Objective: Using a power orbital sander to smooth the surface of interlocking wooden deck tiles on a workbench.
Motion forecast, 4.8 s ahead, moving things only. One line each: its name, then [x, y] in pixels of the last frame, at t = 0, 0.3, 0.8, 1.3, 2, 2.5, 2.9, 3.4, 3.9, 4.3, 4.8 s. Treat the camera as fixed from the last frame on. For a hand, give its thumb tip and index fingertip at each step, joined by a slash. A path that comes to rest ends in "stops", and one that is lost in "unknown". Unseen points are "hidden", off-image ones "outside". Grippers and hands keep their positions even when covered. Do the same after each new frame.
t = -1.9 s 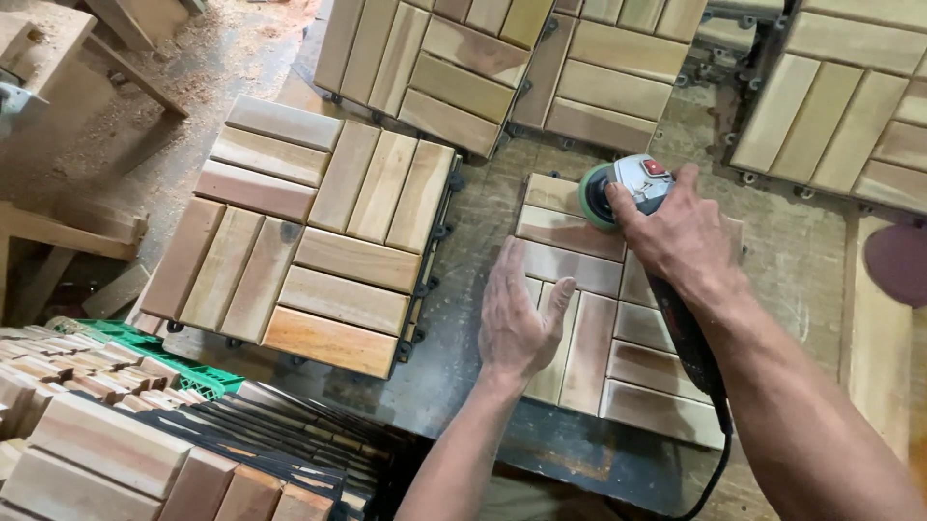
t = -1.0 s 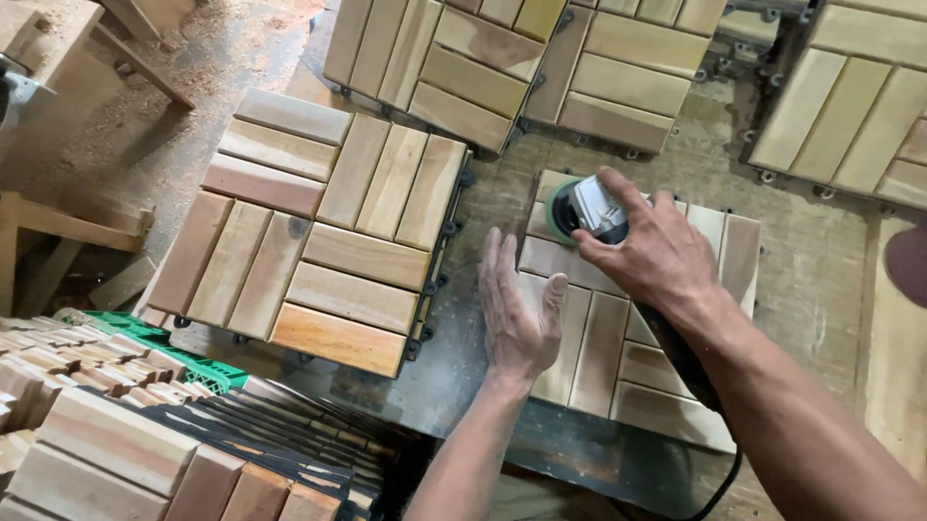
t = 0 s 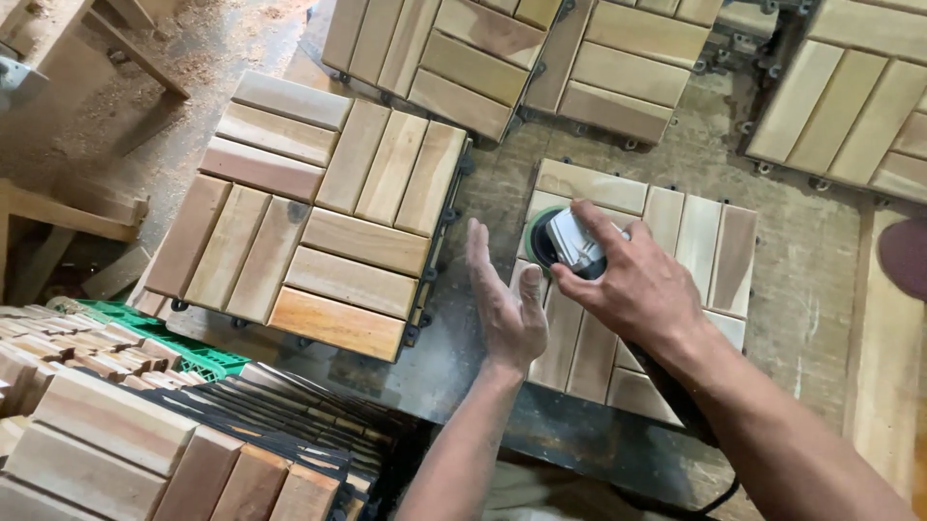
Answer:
corded power sander with green pad: [623, 304] [665, 326] [747, 336] [652, 324] [602, 296] [635, 306] [693, 313] [701, 320] [760, 298] [787, 324] [761, 329]
left hand: [534, 270]/[482, 226] [539, 267]/[488, 225] [537, 269]/[495, 226] [532, 264]/[489, 228] [518, 270]/[484, 230] [510, 270]/[486, 231] [538, 265]/[507, 226] [527, 256]/[502, 225] [523, 267]/[499, 228] [529, 268]/[514, 230] [536, 266]/[513, 233]
right hand: [552, 269]/[576, 209] [603, 298]/[627, 235] [693, 289]/[733, 231] [588, 285]/[619, 224] [541, 267]/[567, 204] [571, 273]/[597, 210] [632, 273]/[663, 213] [636, 279]/[670, 216] [719, 223]/[773, 188] [807, 243]/[785, 251] [708, 279]/[718, 274]

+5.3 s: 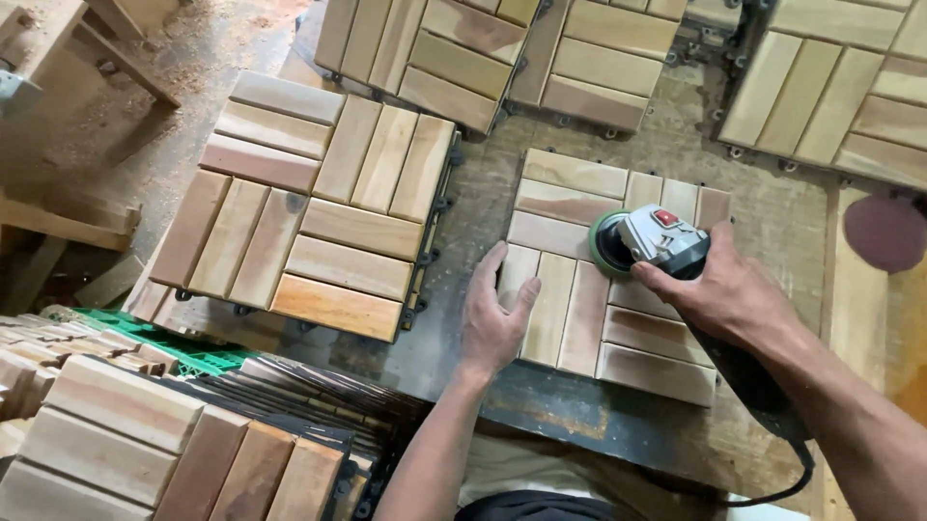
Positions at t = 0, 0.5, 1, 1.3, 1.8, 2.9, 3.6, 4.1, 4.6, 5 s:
corded power sander with green pad: [701, 301] [677, 298] [626, 293] [615, 278] [620, 299] [631, 319] [641, 362] [647, 313] [651, 268] [647, 342]
left hand: [534, 280]/[504, 245] [519, 287]/[489, 251] [490, 300]/[468, 268] [472, 301]/[454, 268] [448, 320]/[445, 281] [461, 333]/[458, 285] [487, 331]/[482, 286] [486, 330]/[480, 282] [487, 329]/[480, 284] [516, 317]/[505, 260]
right hand: [639, 265]/[704, 241] [614, 268]/[683, 245] [555, 276]/[621, 242] [551, 262]/[612, 228] [564, 301]/[620, 257] [572, 329]/[625, 281] [577, 370]/[632, 322] [585, 315]/[642, 278] [590, 262]/[653, 231] [588, 345]/[645, 306]

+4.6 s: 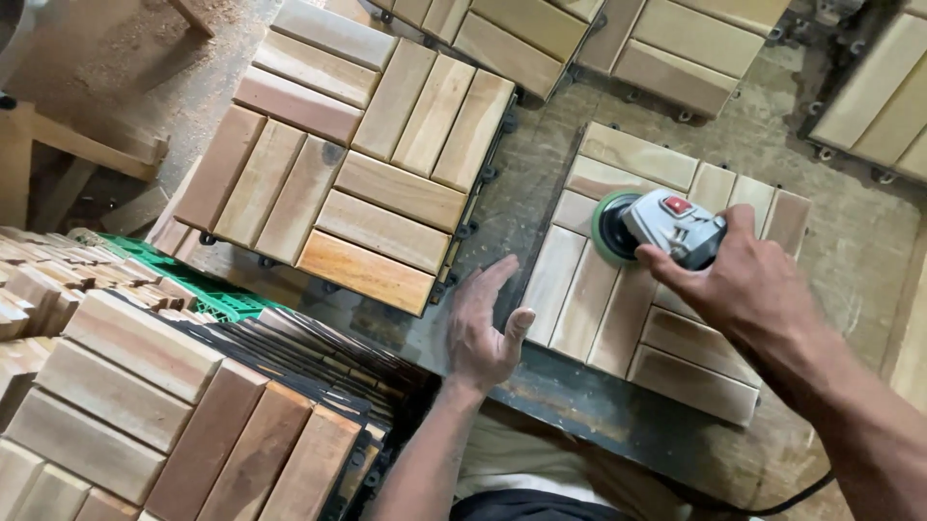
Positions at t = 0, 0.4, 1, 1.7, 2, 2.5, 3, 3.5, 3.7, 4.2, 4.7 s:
corded power sander with green pad: [713, 272] [693, 351] [672, 340] [690, 358] [672, 339] [672, 346] [711, 282] [662, 291] [677, 274] [648, 286] [698, 341]
left hand: [524, 316]/[517, 264] [557, 308]/[548, 243] [525, 290]/[529, 221] [530, 291]/[527, 219] [522, 288]/[524, 219] [524, 288]/[521, 219] [520, 289]/[518, 217] [496, 288]/[509, 217] [492, 290]/[506, 216] [449, 297]/[474, 226] [501, 265]/[512, 215]
right hand: [645, 257]/[719, 231] [627, 345]/[695, 312] [600, 334]/[668, 301] [617, 355]/[684, 323] [602, 332]/[667, 291] [599, 346]/[669, 311] [646, 270]/[714, 248] [592, 278]/[662, 250] [613, 258]/[684, 238] [579, 275]/[648, 246] [631, 337]/[698, 306]

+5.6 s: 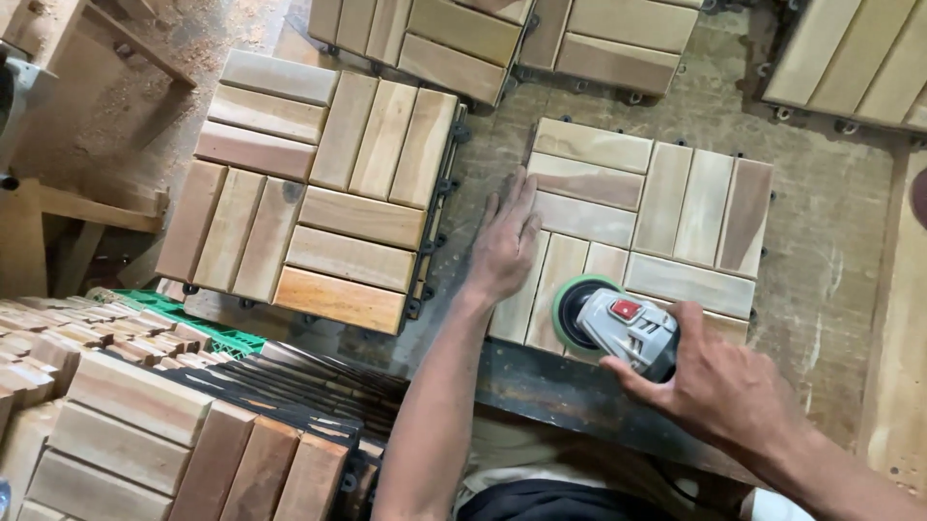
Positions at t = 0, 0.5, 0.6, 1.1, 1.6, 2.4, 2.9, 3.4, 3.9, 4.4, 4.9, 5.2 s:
corded power sander with green pad: [675, 362] [716, 286] [700, 323] [719, 250] [686, 365] [698, 339] [682, 279] [654, 323] [635, 345] [673, 280] [666, 269] [657, 320]
left hand: [537, 215]/[532, 175] [537, 212]/[532, 173] [537, 213]/[532, 174] [535, 214]/[532, 173] [537, 216]/[532, 175] [536, 215]/[533, 175] [538, 215]/[530, 173] [467, 285]/[502, 225] [446, 294]/[487, 227] [446, 300]/[481, 227] [457, 299]/[488, 227] [544, 345]/[483, 294]
right hand: [614, 370]/[677, 323] [651, 274]/[721, 246] [643, 319]/[703, 285] [651, 233]/[737, 184] [622, 373]/[685, 320] [633, 343]/[704, 304] [615, 276]/[691, 243] [586, 329]/[656, 280] [572, 359]/[635, 300] [604, 284]/[678, 249] [598, 268]/[671, 236] [587, 328]/[655, 278]

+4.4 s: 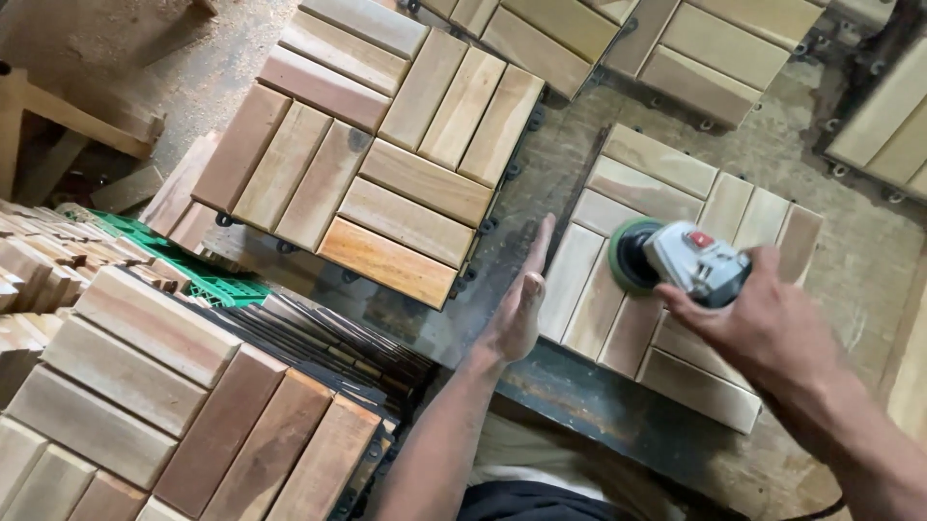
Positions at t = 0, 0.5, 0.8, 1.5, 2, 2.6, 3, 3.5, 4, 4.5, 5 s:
corded power sander with green pad: [733, 304] [728, 292] [709, 340] [662, 336] [694, 289] [707, 225] [741, 209] [798, 245] [882, 291] [864, 338] [885, 283]
left hand: [526, 280]/[549, 216] [538, 281]/[555, 217] [583, 346]/[528, 284] [579, 357]/[524, 315] [572, 352]/[526, 319] [569, 351]/[530, 320] [566, 349]/[526, 320] [627, 319]/[588, 251] [723, 257]/[671, 186] [733, 224]/[702, 166] [690, 200]/[686, 160]
right hand: [665, 295]/[738, 275] [661, 279]/[734, 262] [639, 336]/[708, 299] [593, 336]/[659, 297] [623, 282]/[692, 243] [641, 172]/[720, 156] [683, 143]/[773, 126] [748, 177]/[831, 183] [851, 214]/outside [811, 275]/[880, 290] [849, 210]/[923, 236]

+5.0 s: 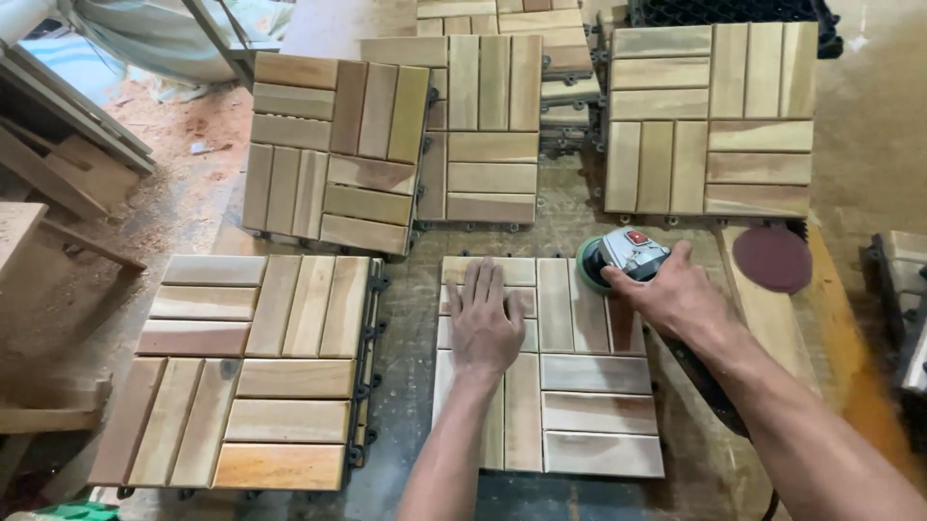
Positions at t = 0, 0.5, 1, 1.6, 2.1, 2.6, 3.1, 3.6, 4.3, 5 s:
corded power sander with green pad: [666, 307] [562, 299] [497, 294] [619, 304] [695, 333] [727, 422] [681, 327] [650, 329] [637, 292] [653, 368]
left hand: [517, 295]/[500, 268] [516, 348]/[466, 313] [508, 382]/[438, 351] [532, 370]/[460, 328] [561, 345]/[501, 296] [555, 345]/[499, 290] [545, 339]/[497, 292] [544, 333]/[498, 297] [547, 335]/[499, 298] [543, 338]/[493, 290]
right hand: [605, 269]/[675, 260] [500, 269]/[571, 246] [433, 273]/[495, 245] [561, 270]/[628, 243] [633, 293]/[696, 284] [667, 403]/[722, 395] [620, 292]/[686, 271] [580, 304]/[647, 284] [578, 258]/[635, 246] [594, 360]/[647, 329]

